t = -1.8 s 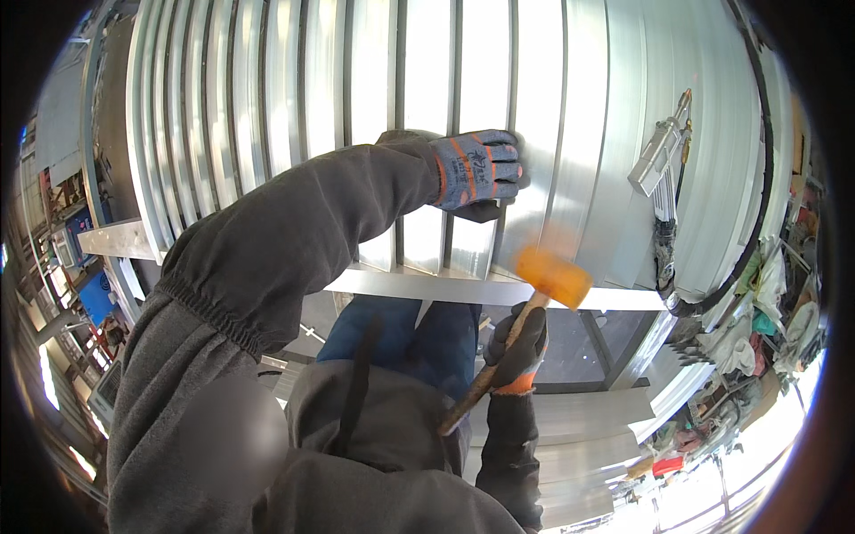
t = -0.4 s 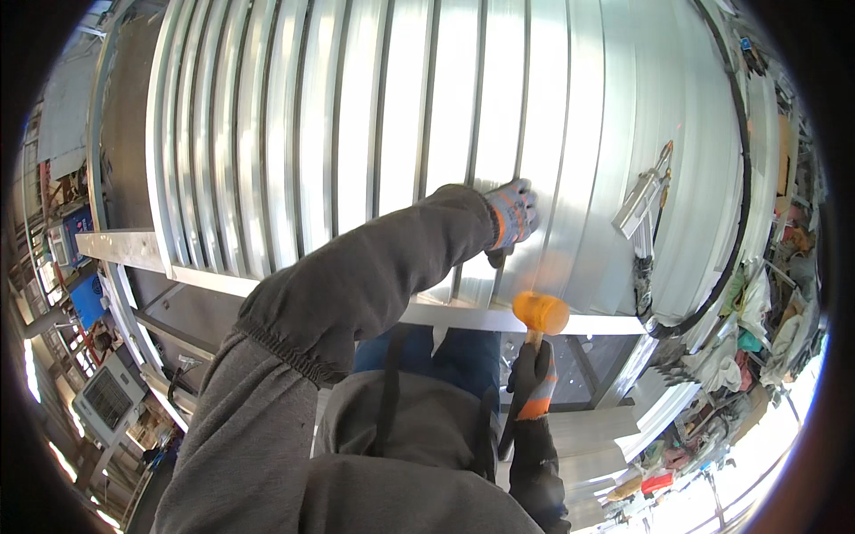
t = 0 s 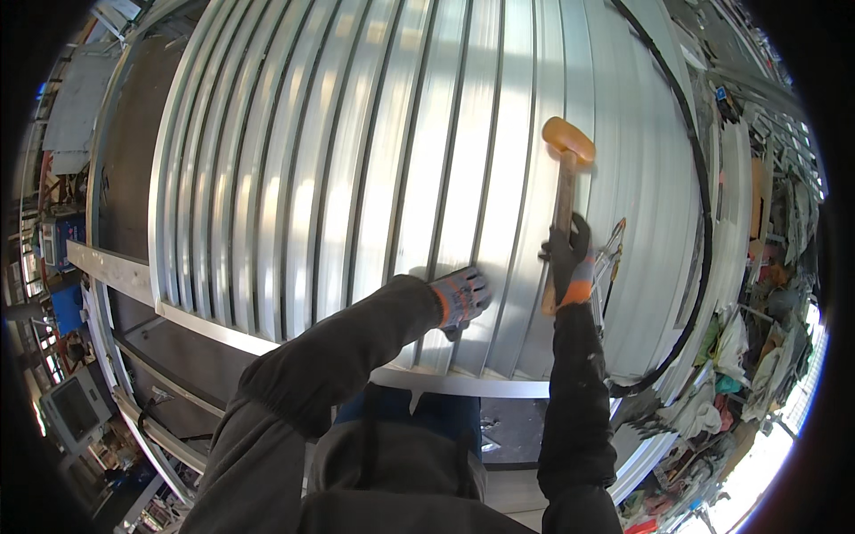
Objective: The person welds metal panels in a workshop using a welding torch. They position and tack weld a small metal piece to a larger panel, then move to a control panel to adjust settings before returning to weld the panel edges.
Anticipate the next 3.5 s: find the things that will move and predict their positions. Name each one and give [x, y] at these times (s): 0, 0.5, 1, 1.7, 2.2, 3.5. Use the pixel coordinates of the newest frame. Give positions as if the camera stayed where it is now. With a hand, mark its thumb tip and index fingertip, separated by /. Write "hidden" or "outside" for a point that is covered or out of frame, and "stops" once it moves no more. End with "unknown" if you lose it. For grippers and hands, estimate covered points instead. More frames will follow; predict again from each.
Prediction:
orange mallet with wooden handle: [565, 187] [523, 174] stops
silver laser welding torch: [603, 274] [581, 273] [523, 332] [495, 344] [502, 347] [506, 340]
left hand: [455, 326]/[468, 308] [436, 347]/[432, 320] [336, 341]/[325, 346] [506, 372]/[502, 369] [503, 378]/[503, 375] [477, 381]/[484, 380]
right hand: [555, 231]/[568, 213] [566, 314]/[591, 300] [532, 387]/[532, 365] [511, 390]/[510, 385] [515, 396]/[512, 389] [549, 362]/[530, 385]

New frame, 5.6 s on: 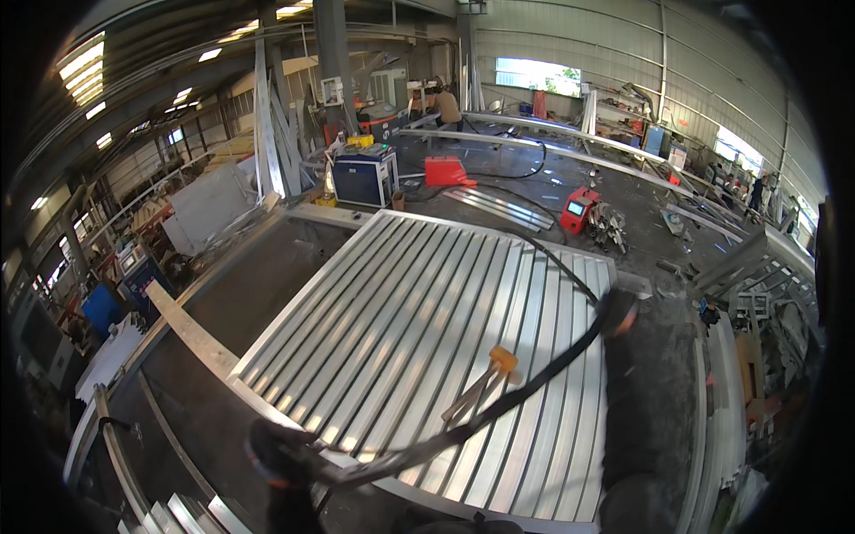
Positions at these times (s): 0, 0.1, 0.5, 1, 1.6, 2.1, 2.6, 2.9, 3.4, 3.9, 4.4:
silver laser welding torch: [327, 470] [385, 464] [452, 504] [435, 495] [452, 486] [375, 480] [556, 475] [694, 521] [610, 502] [617, 499] [511, 492]
thick black welding cable: [588, 336] [659, 268] [572, 377] [678, 396] [727, 418] [657, 456] [787, 366] [771, 439] [722, 468] [691, 512] [636, 528]
left hand: [295, 427]/[297, 439] [309, 411]/[316, 421] [448, 454]/[452, 454] [454, 451]/[446, 448] [456, 418]/[455, 435] [389, 440]/[374, 439] [525, 393]/[529, 411] [718, 454]/[714, 468] [634, 437]/[633, 445] [637, 431]/[634, 438] [510, 421]/[516, 435]
right hand: [631, 314]/[621, 334] [675, 271]/[665, 291] [672, 406]/[666, 420] [688, 425]/[683, 432] [715, 474]/[707, 475] [655, 468]/[645, 478] [794, 386]/[791, 379] unknown

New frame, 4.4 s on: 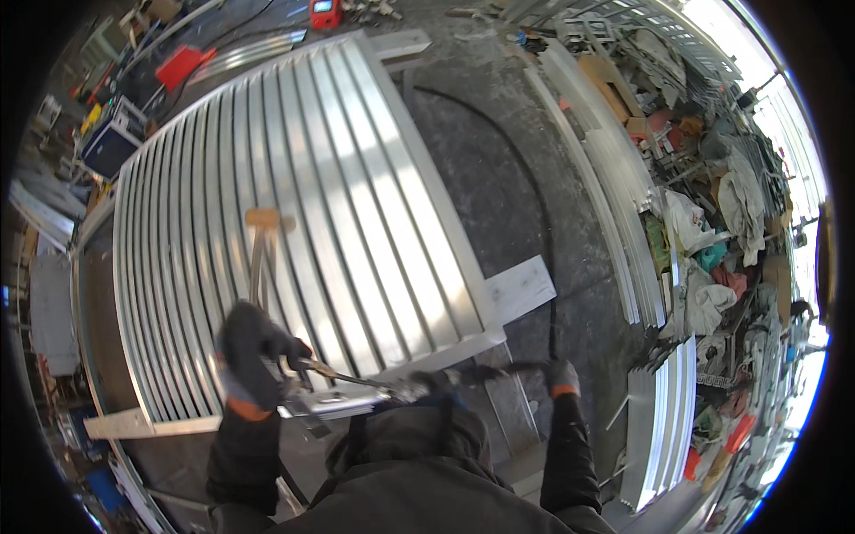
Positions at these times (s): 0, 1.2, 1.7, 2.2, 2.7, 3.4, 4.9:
silver laser welding torch: [305, 407] [299, 420] [361, 390] [408, 397] [391, 399] [344, 474] [318, 500]
thick black welding cable: [553, 307] hidden hidden hidden hidden [622, 317] [622, 317]
left hand: [236, 340]/[268, 337] [248, 434]/[247, 420] [301, 400]/[308, 383] [341, 404]/[348, 389] [328, 412]/[330, 404] [287, 410]/[297, 411] [220, 439]/[236, 446]
right hand: [543, 368]/[552, 366] [365, 445]/[332, 425] [414, 408]/[407, 402] [452, 394]/[451, 392] [439, 414]/[439, 411] [397, 470]/[383, 456] [357, 476]/[337, 457]

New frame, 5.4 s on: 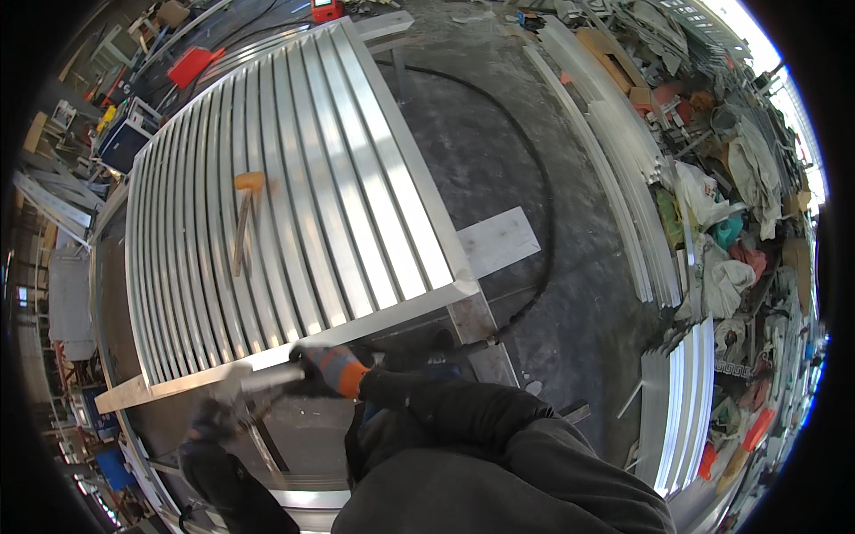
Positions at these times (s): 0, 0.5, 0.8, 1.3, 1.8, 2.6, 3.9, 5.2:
silver laser welding torch: [265, 382] [251, 397] [265, 412] [306, 333] [327, 390] [324, 372] [363, 356] [387, 389]
left hand: [184, 443]/[201, 429] [174, 359]/[183, 343] [230, 335]/[243, 338] [222, 372]/[205, 356] [240, 383]/[243, 364] [250, 414]/[235, 386] [312, 340]/[315, 331] [332, 341]/[348, 337]
right hand: [297, 382]/[295, 357] [296, 413]/[297, 398] [339, 416]/[314, 380] [342, 327]/[349, 338] [359, 372]/[362, 376] [373, 364]/[360, 346] [390, 392]/[379, 371] [416, 418]/[410, 393]

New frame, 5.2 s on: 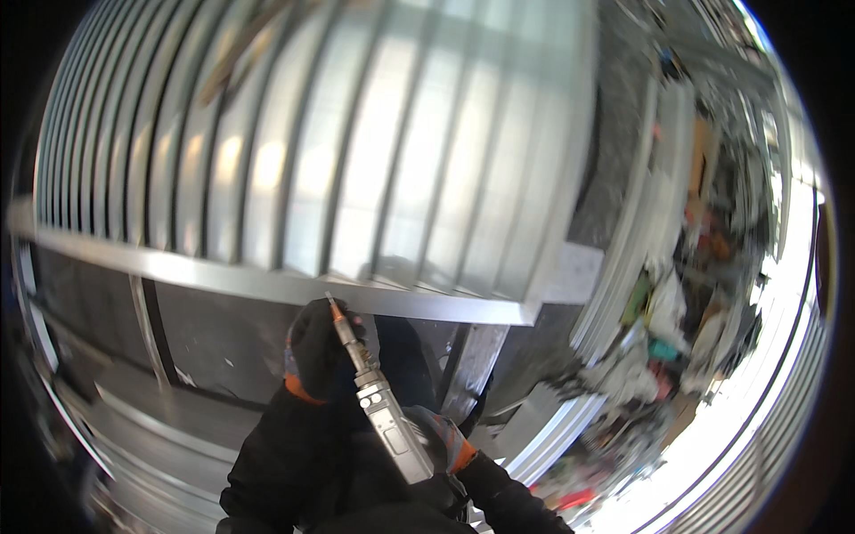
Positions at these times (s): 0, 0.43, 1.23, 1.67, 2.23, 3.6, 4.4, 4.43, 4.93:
silver laser welding torch: [386, 417] [489, 408] [563, 351] [573, 336] [570, 346] [554, 378] [514, 362] [514, 362] [551, 354]
left hand: [320, 308]/[346, 309] [498, 281]/[492, 281] [533, 248]/[528, 233] [550, 256]/[543, 243] [546, 260]/[548, 245] [529, 249]/[530, 236] [528, 293]/[540, 280] stops
right hand: [402, 451]/[397, 411] [488, 445]/[485, 408] [570, 372]/[555, 361] [585, 359]/[576, 337] [583, 366]/[577, 343] [552, 387]/[537, 382] [511, 375]/[493, 365] [511, 375]/[494, 364] [548, 361]/[522, 359]

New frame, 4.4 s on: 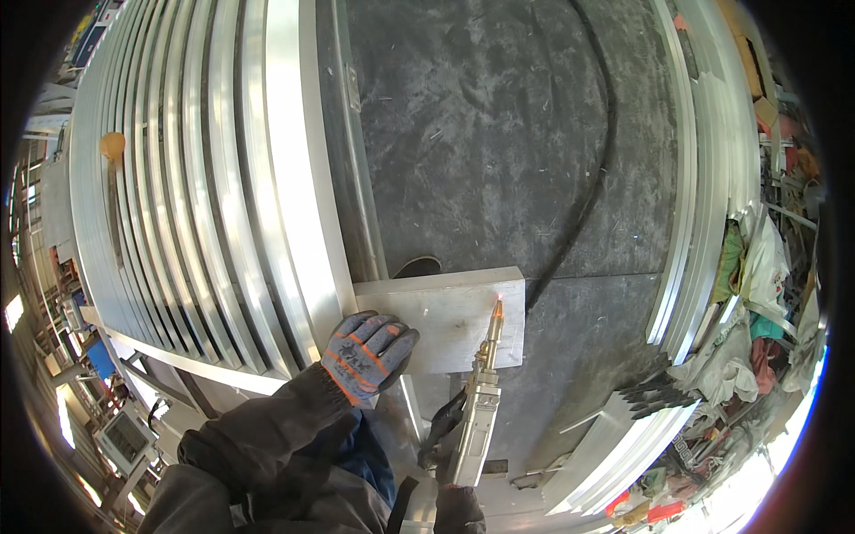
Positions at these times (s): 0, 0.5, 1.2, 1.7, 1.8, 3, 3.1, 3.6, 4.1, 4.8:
silver laser welding torch: [478, 414] [497, 420] [526, 407] [511, 408] [512, 408] [514, 419] [526, 421] [572, 528] outside [506, 513]
left hand: [400, 353]/[414, 334] [401, 352]/[413, 332] [380, 347]/[394, 334] [365, 345]/[385, 335] [366, 345]/[386, 335] [370, 340]/[389, 330] [375, 341]/[391, 329] [392, 323]/[400, 312] [406, 294]/[412, 284] [417, 268]/[423, 255]
right hand: [466, 432]/[449, 416] [475, 435]/[456, 422] [520, 441]/[508, 422] [519, 448]/[522, 405] [520, 444]/[524, 405] [524, 451]/[530, 416] [524, 456]/[525, 428] [514, 526]/[523, 516] outside [475, 500]/[483, 496]

